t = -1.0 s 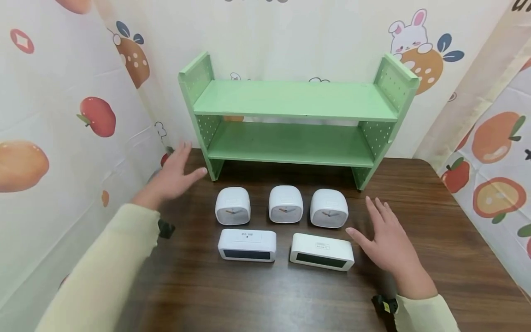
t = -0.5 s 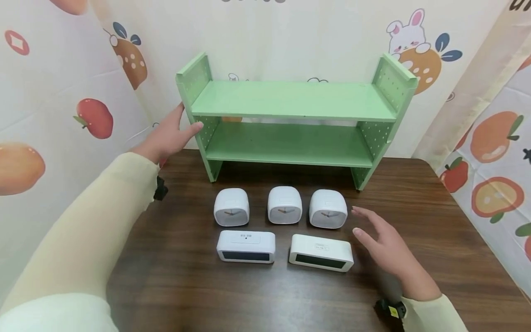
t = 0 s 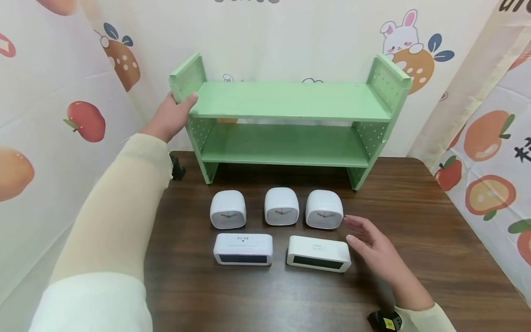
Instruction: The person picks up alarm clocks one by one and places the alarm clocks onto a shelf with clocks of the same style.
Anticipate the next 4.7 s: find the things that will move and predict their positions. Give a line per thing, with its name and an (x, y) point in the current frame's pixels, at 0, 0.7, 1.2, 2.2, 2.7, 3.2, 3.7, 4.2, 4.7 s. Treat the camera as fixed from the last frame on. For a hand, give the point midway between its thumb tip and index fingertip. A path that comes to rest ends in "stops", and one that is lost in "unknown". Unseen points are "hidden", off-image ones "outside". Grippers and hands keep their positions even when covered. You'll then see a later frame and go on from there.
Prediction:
off-white rectangular digital alarm clock: (319, 254) (319, 254) (319, 254) (318, 255) (318, 255) (318, 254) (318, 248) (315, 228) (302, 201)
right hand: (348, 227) (339, 240) (332, 247) (328, 249) (328, 249) (327, 249) (330, 241) (326, 218) (313, 189)

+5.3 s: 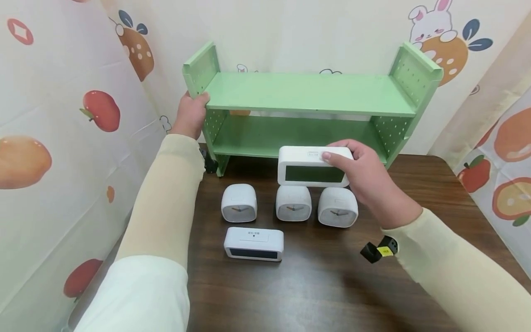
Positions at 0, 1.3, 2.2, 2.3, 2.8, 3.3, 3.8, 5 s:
off-white rectangular digital alarm clock: (314, 166) (294, 92) (271, 83) (267, 82) (257, 83) stops
right hand: (325, 152) (304, 73) (277, 63) (272, 64) (264, 66) (263, 64) (264, 64) (302, 99)

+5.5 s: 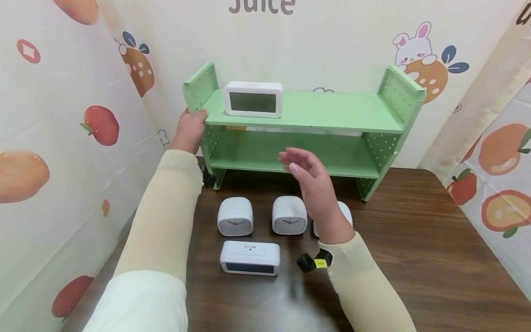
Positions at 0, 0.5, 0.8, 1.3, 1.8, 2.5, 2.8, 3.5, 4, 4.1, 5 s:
right hand: (288, 158) (266, 198) (263, 215) (258, 231) (253, 240) (259, 247) stops

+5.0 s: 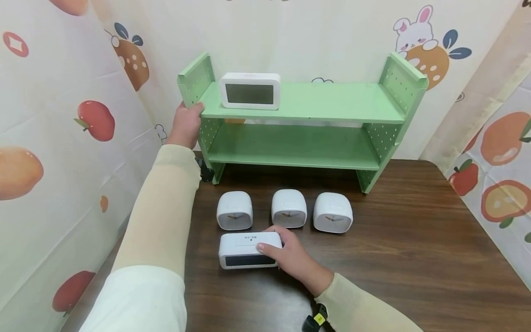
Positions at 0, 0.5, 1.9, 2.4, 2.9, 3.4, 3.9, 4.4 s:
white rectangular digital alarm clock: (250, 250) (253, 246) (308, 184) (331, 151) (345, 124) (349, 86) (348, 75) (341, 86)
right hand: (259, 243) (263, 237) (319, 174) (343, 140) (356, 110) (360, 69) (357, 60) (349, 70)

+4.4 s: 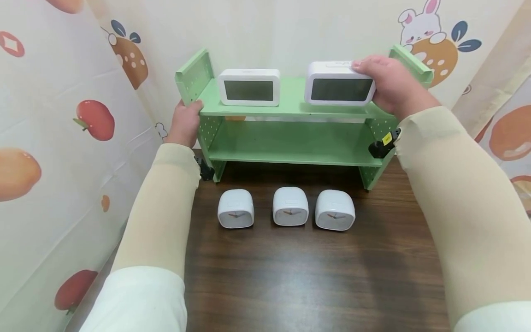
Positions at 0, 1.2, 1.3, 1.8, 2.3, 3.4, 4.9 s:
right hand: (349, 67) (345, 73) (346, 73) (345, 73) (351, 66) (378, 109) (344, 199)

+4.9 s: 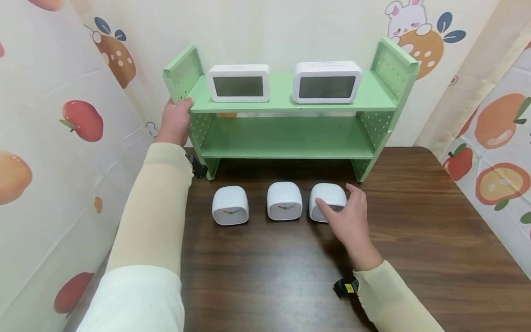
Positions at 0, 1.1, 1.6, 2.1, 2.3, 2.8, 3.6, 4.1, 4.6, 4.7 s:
white rounded analog alarm clock: (328, 203) (327, 201) (326, 201) (325, 201) (326, 199) (338, 184) (342, 156) (342, 141) (340, 136) (339, 136)
right hand: (336, 192) (328, 199) (326, 198) (326, 198) (327, 195) (341, 180) (345, 148) (345, 129) (341, 125) (340, 125)

